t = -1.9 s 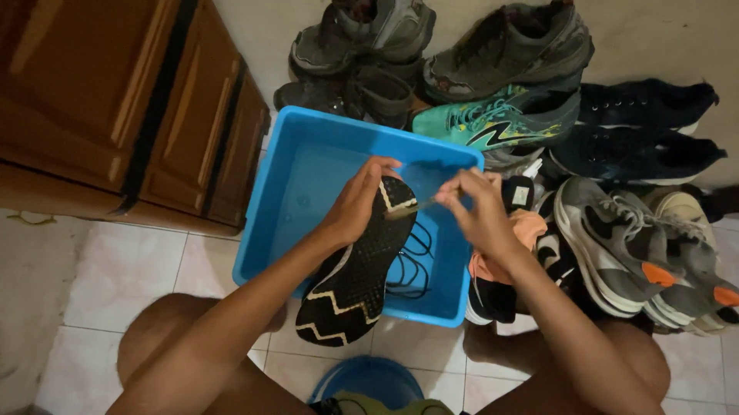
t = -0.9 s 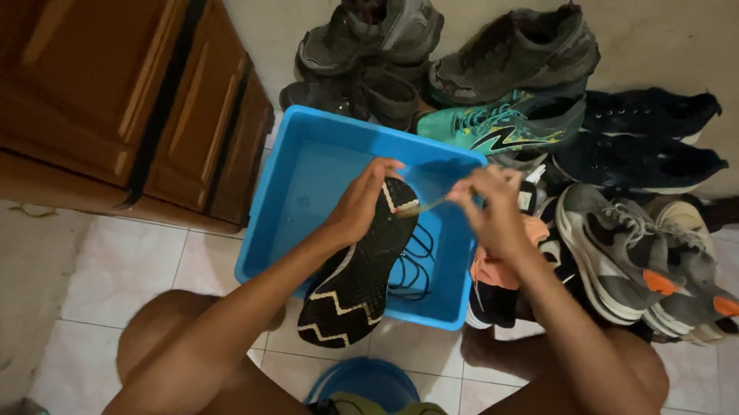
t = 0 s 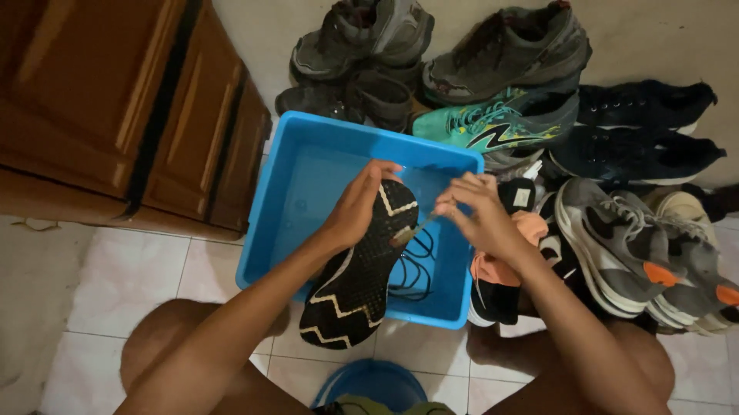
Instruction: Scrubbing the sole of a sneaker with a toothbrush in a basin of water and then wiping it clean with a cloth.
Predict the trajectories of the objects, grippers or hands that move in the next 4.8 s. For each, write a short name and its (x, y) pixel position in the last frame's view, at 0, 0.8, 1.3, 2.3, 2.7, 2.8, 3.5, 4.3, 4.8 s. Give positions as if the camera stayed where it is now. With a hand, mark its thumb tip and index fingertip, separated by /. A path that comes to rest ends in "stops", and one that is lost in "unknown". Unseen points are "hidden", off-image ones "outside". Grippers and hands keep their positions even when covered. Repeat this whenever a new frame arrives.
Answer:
toothbrush with red tip: (425, 222) (421, 224) (431, 202) (429, 189) (436, 193) (435, 192) (420, 206) (415, 209) (408, 229)
right hand: (431, 207)/(439, 210) (424, 209)/(433, 209) (440, 189)/(443, 189) (433, 183)/(439, 195) (449, 184)/(455, 200) (444, 185)/(452, 203) (426, 199)/(436, 207) (419, 200)/(433, 210) (410, 219)/(423, 225)

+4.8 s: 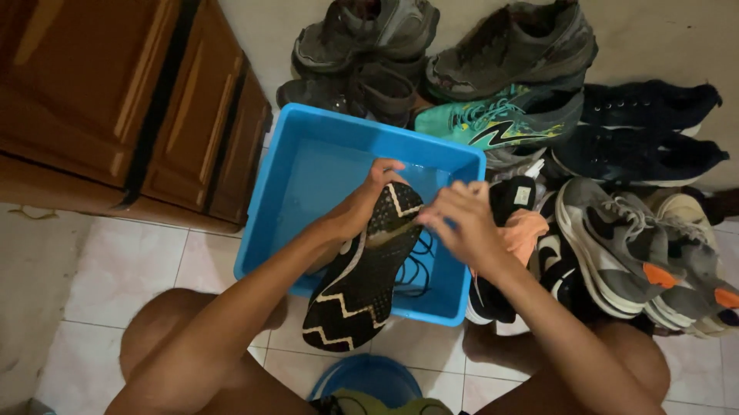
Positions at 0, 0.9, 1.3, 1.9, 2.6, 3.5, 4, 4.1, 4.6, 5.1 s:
toothbrush with red tip: (411, 225) (431, 210) (436, 205) (426, 225) (434, 213) (420, 238) (432, 225) (419, 245) (425, 233) (424, 232)
left hand: (388, 161)/(414, 164) (405, 192)/(399, 169) (404, 191)/(399, 169) (401, 190)/(398, 168) (397, 185)/(393, 165) stops
right hand: (413, 215)/(427, 221) (440, 199)/(448, 202) (445, 197)/(453, 201) (431, 214)/(439, 214) (442, 202)/(450, 198) (427, 222)/(435, 220) (434, 215)/(443, 214) (418, 223)/(431, 229) (431, 218)/(435, 219) (431, 216)/(439, 216)

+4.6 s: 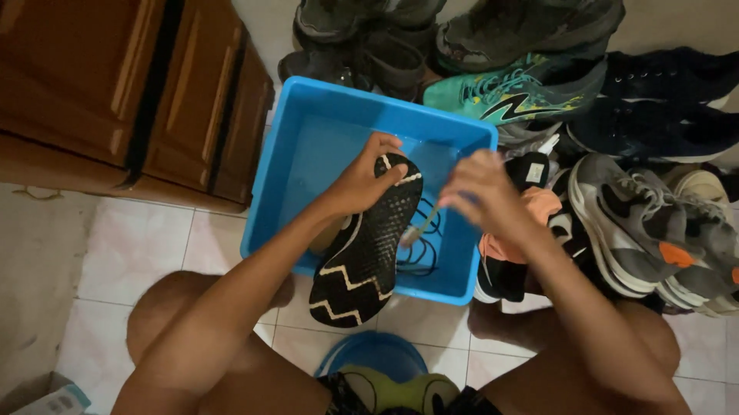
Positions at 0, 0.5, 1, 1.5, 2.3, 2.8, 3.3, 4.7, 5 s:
black sneaker with white zigzag sole: (366, 241) (365, 243) (366, 241) (369, 239) (375, 237) (376, 243) (382, 247) (380, 254) (380, 255)
toothbrush with red tip: (431, 216) (429, 214) (422, 216) (419, 206) (444, 167) (436, 174) (435, 208) (412, 175) (417, 176)
left hand: (401, 164)/(398, 145) (403, 163)/(399, 145) (400, 160)/(397, 142) (398, 157)/(396, 140) (386, 143)/(395, 131) (399, 149)/(401, 142) (391, 189)/(398, 165) (386, 185)/(377, 164) (385, 186)/(378, 165)
right hand: (437, 200)/(441, 201) (437, 198)/(445, 198) (428, 200)/(437, 200) (429, 192)/(440, 197) (430, 195)/(441, 211) (416, 211)/(432, 216) (451, 207)/(438, 180) (451, 210)/(420, 183) (454, 208)/(425, 182)

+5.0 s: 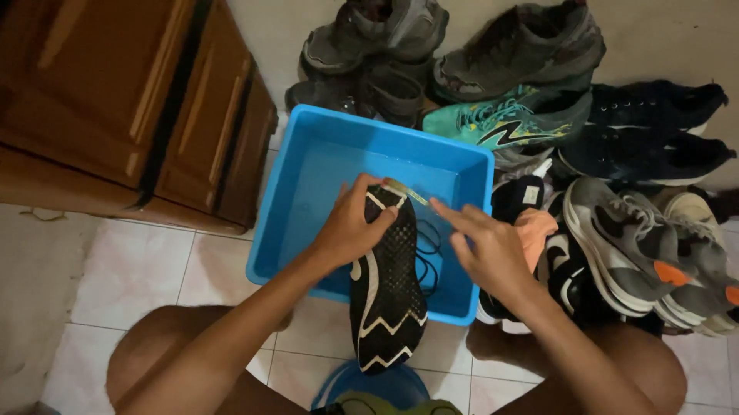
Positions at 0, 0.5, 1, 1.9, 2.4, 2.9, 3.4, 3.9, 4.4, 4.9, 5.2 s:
black sneaker with white zigzag sole: (387, 277) (385, 279) (378, 280) (335, 246) (333, 244) (331, 241) (331, 243) (331, 241) (331, 241) (341, 250) (339, 249)
toothbrush with red tip: (421, 201) (417, 202) (408, 212) (395, 192) (372, 192) (378, 192) (382, 192) (367, 205) (373, 208) (366, 211) (364, 217)
left hand: (391, 210)/(384, 189) (390, 207)/(384, 191) (385, 202)/(377, 190) (340, 152)/(335, 160) (351, 141)/(347, 156) (336, 145)/(340, 152) (338, 145)/(346, 156) (340, 140)/(345, 152) (332, 141)/(336, 145) (342, 150)/(345, 160) (339, 151)/(339, 161)
right hand: (458, 231)/(429, 207) (451, 236)/(423, 207) (441, 249)/(416, 220) (410, 238)/(404, 199) (371, 245)/(380, 198) (384, 235)/(386, 193) (389, 238)/(391, 196) (368, 263)/(372, 212) (380, 255)/(382, 209) (372, 262)/(371, 212) (369, 270)/(368, 226)

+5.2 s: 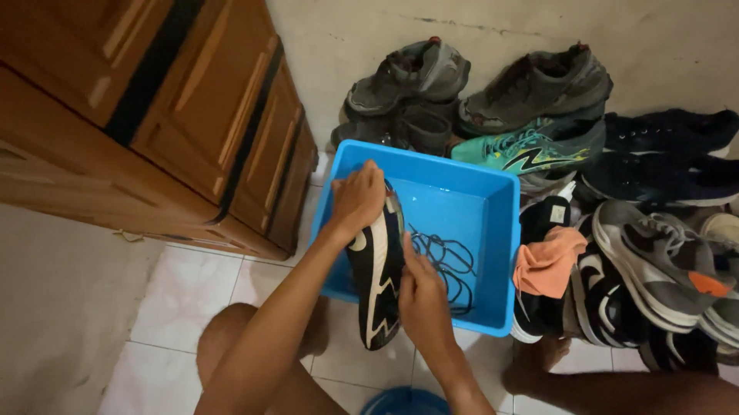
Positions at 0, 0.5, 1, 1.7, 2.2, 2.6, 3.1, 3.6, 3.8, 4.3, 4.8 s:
black sneaker with white zigzag sole: (376, 261) (377, 256) (378, 257) (377, 253) (376, 253) (375, 254) (375, 253) (376, 254) (375, 254) (374, 253) (374, 245)
toothbrush with red tip: (402, 226) (416, 228) (418, 216) (426, 236) (417, 233) (423, 226) (425, 230) (409, 238) (413, 241) stops
left hand: (378, 174)/(377, 184) (370, 167)/(375, 179) (375, 170)/(378, 179) (371, 168)/(374, 177) (370, 171)/(375, 177) (367, 169)/(374, 176) (364, 167)/(372, 173) (365, 166)/(371, 175) (363, 167)/(372, 176) (368, 164)/(371, 182) (360, 158)/(365, 171)
right hand: (406, 273)/(405, 234) (425, 266)/(423, 229) (426, 263)/(424, 218) (431, 264)/(430, 236) (424, 270)/(419, 238) (431, 268)/(428, 227) (433, 267)/(428, 232) (417, 287)/(414, 242) (415, 285)/(418, 241) (430, 274)/(426, 242) (424, 289)/(421, 243)

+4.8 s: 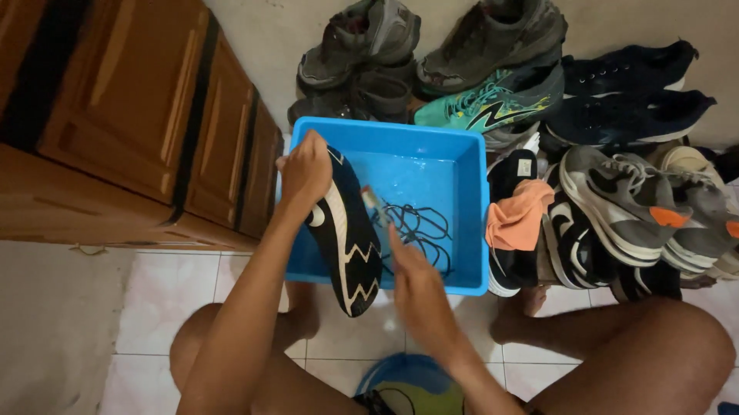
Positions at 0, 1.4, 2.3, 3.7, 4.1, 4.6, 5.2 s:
toothbrush with red tip: (385, 218) (363, 227) (381, 260) (385, 235) (375, 222) (374, 205) (378, 244)
left hand: (317, 140)/(325, 153) (318, 141)/(320, 150) (310, 148)/(323, 154) (314, 136)/(319, 149) (316, 137)/(321, 148) (305, 142)/(318, 148) (308, 133)/(317, 138)
right hand: (396, 267)/(387, 220) (376, 282)/(368, 232) (397, 316)/(385, 269) (394, 282)/(389, 238) (384, 273)/(381, 226) (388, 238)/(376, 204) (394, 300)/(386, 249)

